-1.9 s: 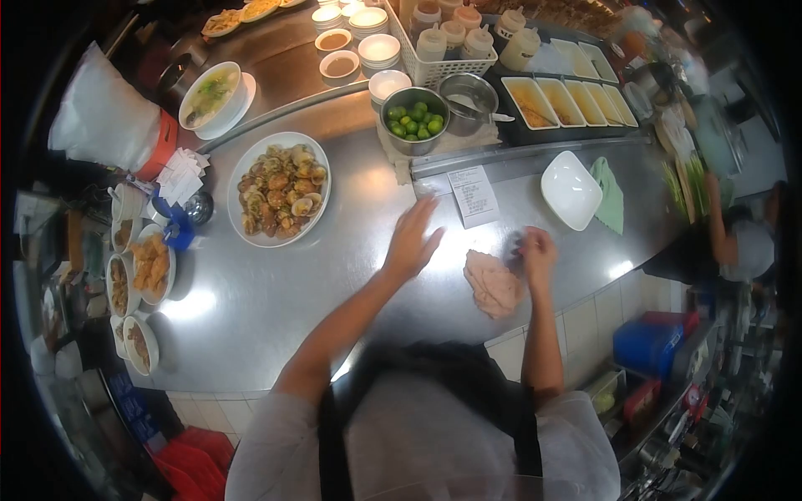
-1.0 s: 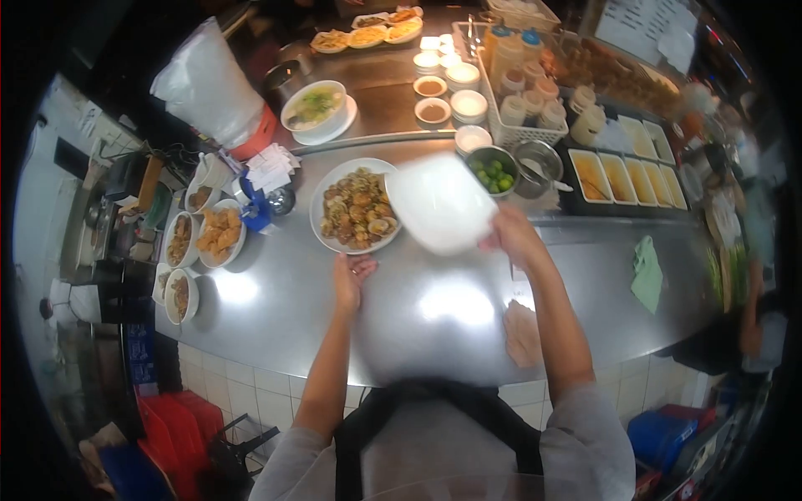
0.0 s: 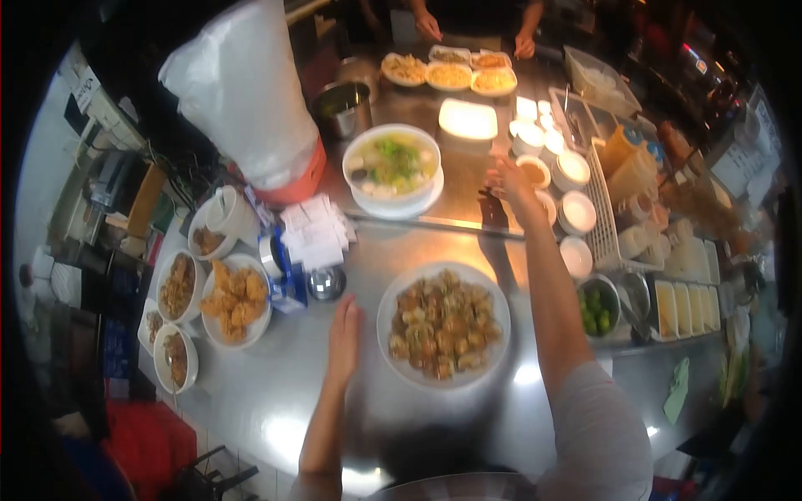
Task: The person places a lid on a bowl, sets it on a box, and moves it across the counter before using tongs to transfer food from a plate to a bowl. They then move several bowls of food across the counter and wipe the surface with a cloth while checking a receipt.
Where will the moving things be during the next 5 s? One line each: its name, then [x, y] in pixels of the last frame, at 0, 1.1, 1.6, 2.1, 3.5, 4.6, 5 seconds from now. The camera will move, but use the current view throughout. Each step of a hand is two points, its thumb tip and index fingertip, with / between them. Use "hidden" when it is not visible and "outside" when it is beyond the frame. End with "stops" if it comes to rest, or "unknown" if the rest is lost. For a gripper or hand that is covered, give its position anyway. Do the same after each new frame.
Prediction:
white plate of stir-fried clams: [444, 326] [487, 119] [454, 117] [480, 139] hidden hidden hidden
peach cloth: [580, 461] [580, 461] [580, 461] [580, 461] hidden [349, 488] hidden
left hand: [351, 307]/[353, 297] [402, 375]/[411, 365] [429, 390]/[419, 370] [430, 387]/[427, 376] outside outside outside
right hand: [504, 157]/[496, 165] [529, 146]/[512, 145] [469, 130]/[469, 131] unknown

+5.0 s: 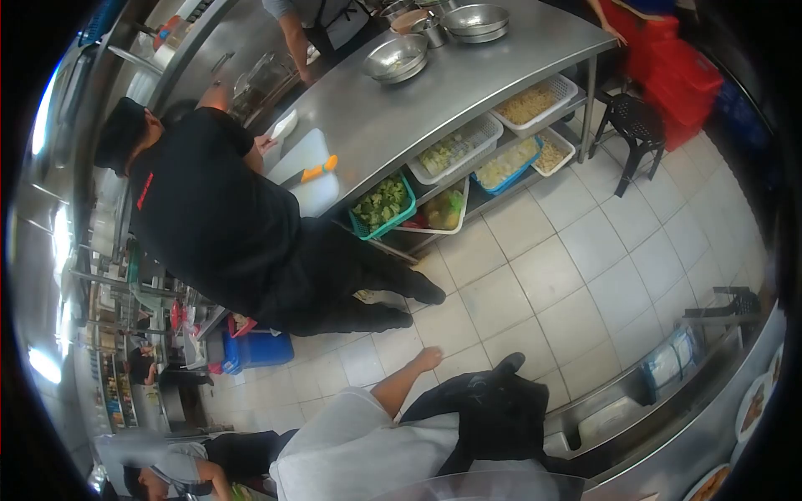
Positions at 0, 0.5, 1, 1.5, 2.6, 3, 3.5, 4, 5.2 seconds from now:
left hand: [437, 365]/[437, 362] [542, 323]/[539, 335] [544, 307]/[541, 329] [537, 316]/[533, 330] [527, 483]/[528, 475] outside outside stops
right hand: [632, 467]/[640, 457] [713, 310]/[714, 305] [725, 265]/[726, 263] [704, 395]/[706, 397] outside outside outside outside outside

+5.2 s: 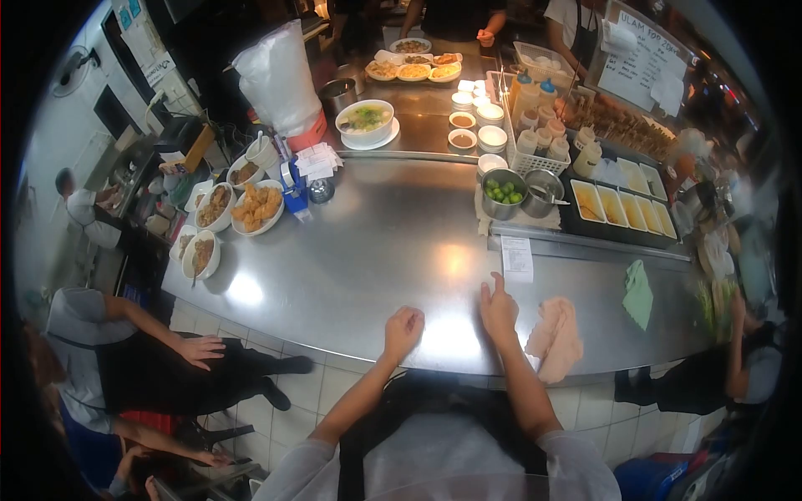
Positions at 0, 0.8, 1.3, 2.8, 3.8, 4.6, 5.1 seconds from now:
right hand: [486, 287]/[492, 279] [488, 290]/[499, 281] [479, 304]/[488, 291] [509, 277]/[515, 264] [509, 275]/[515, 263] [508, 270]/[515, 257] [521, 268]/[525, 251]

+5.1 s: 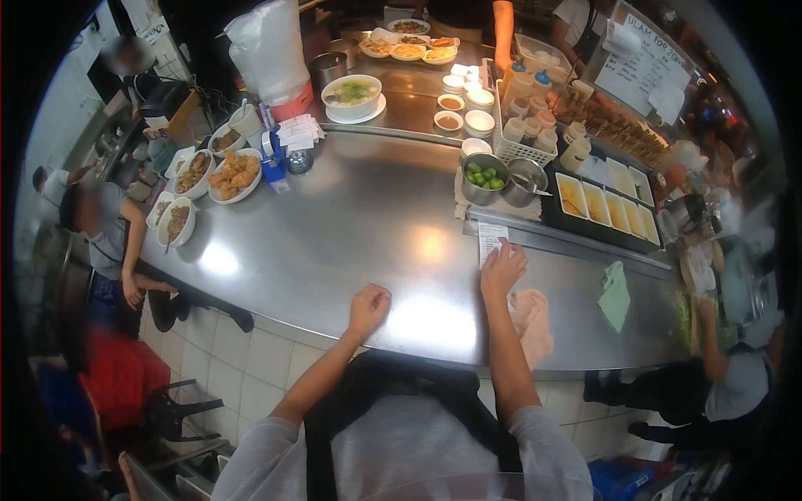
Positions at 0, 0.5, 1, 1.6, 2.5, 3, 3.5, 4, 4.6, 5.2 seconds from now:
left hand: [387, 295]/[387, 296] [387, 295]/[387, 297] [387, 296]/[388, 297] [387, 296]/[388, 297] [387, 297]/[387, 298] [387, 297]/[388, 299] [410, 173]/[385, 129] [412, 124]/[412, 86] [437, 169]/[453, 126] [409, 143]/[381, 100]
right hand: [496, 255]/[502, 238] [489, 259]/[492, 238] [493, 259]/[498, 246] [495, 258]/[499, 246] [489, 259]/[491, 241] [517, 264]/[518, 252] [506, 262]/[516, 250] stops

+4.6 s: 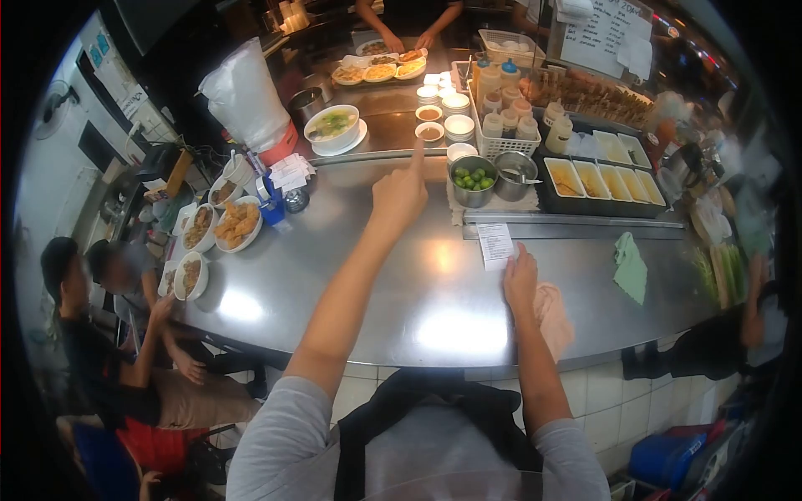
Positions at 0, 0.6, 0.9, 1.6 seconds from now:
left hand: [415, 182]/[420, 138] [382, 163]/[346, 129] [437, 232]/[432, 217] [487, 267]/[481, 247]
right hand: [512, 259]/[520, 244] [512, 259]/[520, 243] [516, 266]/[510, 251] [506, 269]/[498, 254]

